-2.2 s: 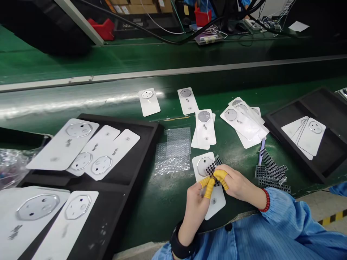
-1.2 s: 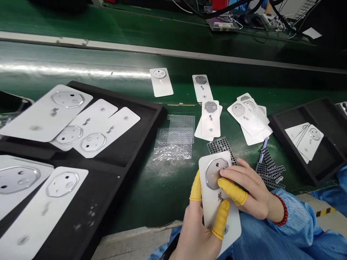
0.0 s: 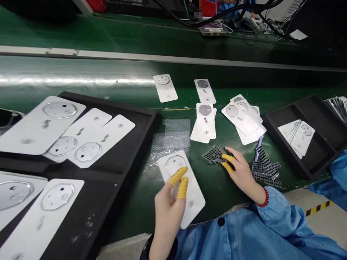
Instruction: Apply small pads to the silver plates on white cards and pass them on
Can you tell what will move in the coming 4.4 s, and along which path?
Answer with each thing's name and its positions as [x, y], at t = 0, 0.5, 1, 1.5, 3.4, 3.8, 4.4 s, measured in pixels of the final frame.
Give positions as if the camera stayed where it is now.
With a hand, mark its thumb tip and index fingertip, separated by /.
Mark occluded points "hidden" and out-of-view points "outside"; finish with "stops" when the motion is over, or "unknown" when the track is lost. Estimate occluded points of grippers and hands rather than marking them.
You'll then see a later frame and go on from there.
white card with silver plate: [182, 188] [208, 185] [211, 193] [209, 183] [225, 203] [228, 196] [301, 138]
clear sheet of small black pads: [215, 156] [216, 176] [217, 182] [218, 184] [212, 166] stops
left hand: [188, 178]/[185, 170] [215, 174]/[215, 178] [215, 173]/[213, 183] [211, 178]/[214, 178] [230, 206]/[207, 173] [230, 194]/[207, 165] unknown
right hand: [225, 163]/[221, 156] [222, 185]/[217, 178] [224, 179]/[219, 183] [220, 177]/[215, 176] [231, 196]/[220, 183] [232, 185]/[229, 159] [283, 116]/[289, 108]

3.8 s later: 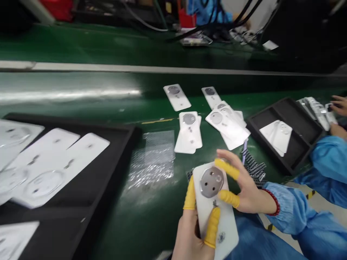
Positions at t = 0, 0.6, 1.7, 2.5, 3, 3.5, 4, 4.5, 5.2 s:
white card with silver plate: [216, 208] [277, 138] stops
white card with silver plate: [177, 97] [177, 97] [138, 183] [199, 194] [196, 192] [194, 193] [139, 216] [204, 207] [212, 215]
clear sheet of small black pads: [191, 175] [191, 175] [202, 189] [208, 189] [206, 186] [203, 187] [205, 184] [201, 179] [194, 169]
right hand: [217, 196]/[211, 170] [263, 118]/[267, 110] [198, 191]/[197, 175] [211, 189]/[206, 190] [212, 189]/[203, 186] [208, 189]/[202, 187] [213, 176]/[209, 176] [216, 200]/[197, 204] [219, 212]/[205, 204]

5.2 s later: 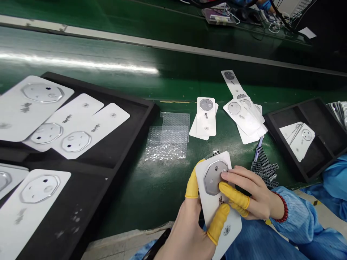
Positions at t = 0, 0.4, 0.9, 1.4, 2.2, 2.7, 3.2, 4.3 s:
white card with silver plate: [220, 202] [217, 200] [223, 204] [163, 185] [206, 185] [208, 181] [210, 177] [221, 196]
clear sheet of small black pads: [213, 155] [213, 155] [213, 155] [215, 169] [217, 179] [216, 180] [215, 182] [220, 159]
left hand: [226, 205]/[199, 161] [219, 196]/[198, 159] [229, 205]/[209, 161] [176, 180]/[169, 165] [217, 174]/[216, 175] unknown
right hand: [233, 201]/[220, 191] [236, 195]/[218, 184] [239, 205]/[224, 192] [221, 176]/[219, 163] [227, 174]/[218, 175] unknown

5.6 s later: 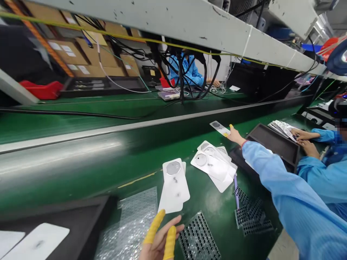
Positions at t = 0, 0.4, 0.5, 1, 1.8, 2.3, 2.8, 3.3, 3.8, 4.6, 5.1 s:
white card with silver plate: [221, 129] [224, 125] [220, 124] outside outside outside outside outside outside outside outside
clear sheet of small black pads: [198, 238] [198, 238] [198, 238] [199, 241] [203, 253] outside outside outside [171, 249] stops
right hand: [228, 132]/[232, 129] [223, 125]/[224, 124] [220, 132]/[220, 130] [211, 250]/[202, 250] [208, 248]/[196, 246] [208, 251]/[198, 249] [204, 254]/[195, 250] [202, 252]/[195, 247] [204, 231]/[201, 231] outside outside

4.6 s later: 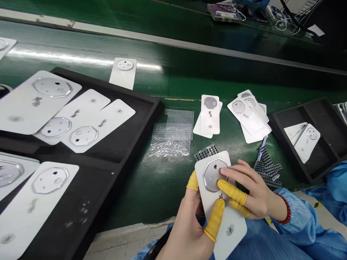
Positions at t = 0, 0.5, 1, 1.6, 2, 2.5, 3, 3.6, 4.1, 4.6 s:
white card with silver plate: [221, 202] [221, 201] [160, 179] [212, 183] [211, 180] [211, 180] [211, 182] [212, 195] [223, 203] [222, 205]
clear sheet of small black pads: [206, 153] [206, 153] [210, 164] [214, 175] [214, 172] [211, 173] [211, 172] [210, 165] [209, 158] [209, 158]
left hand: [235, 213]/[214, 165] [232, 209]/[216, 165] [170, 173]/[162, 161] [217, 175]/[214, 183] [210, 182]/[210, 188] [217, 175]/[213, 183] [215, 178]/[217, 177] [219, 194]/[201, 162] [224, 205]/[213, 171] [225, 207]/[217, 190]
right hand: [234, 203]/[221, 190] [229, 198]/[219, 185] [220, 173]/[222, 153] [226, 179]/[222, 173] [225, 177]/[221, 182] [219, 177]/[216, 176] [217, 173]/[214, 169] [230, 185]/[220, 183] [234, 200]/[220, 189] [229, 196]/[213, 182]

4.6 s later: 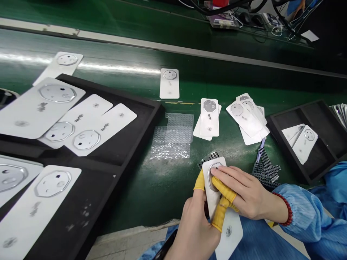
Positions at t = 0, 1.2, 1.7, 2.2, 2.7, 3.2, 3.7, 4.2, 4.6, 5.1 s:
white card with silver plate: [222, 206] [316, 146] [304, 144] stops
white card with silver plate: [170, 83] [170, 83] [177, 98] [184, 115] [188, 170] [214, 179] [206, 178] [211, 191] [216, 191] [218, 196]
clear sheet of small black pads: [208, 159] [208, 159] [208, 159] [227, 177] [224, 177] [222, 174] [217, 173] [208, 171] [198, 169] [198, 169]
left hand: [224, 207]/[217, 191] [191, 130]/[179, 117] unknown
right hand: [229, 197]/[213, 183] [339, 137]/[334, 131] [267, 156]/[270, 144] [227, 164]/[224, 161] [222, 173]/[219, 172] [221, 180]/[216, 176] [218, 177]/[213, 176] [219, 181]/[215, 180] [231, 186]/[218, 181] [229, 198]/[221, 188]

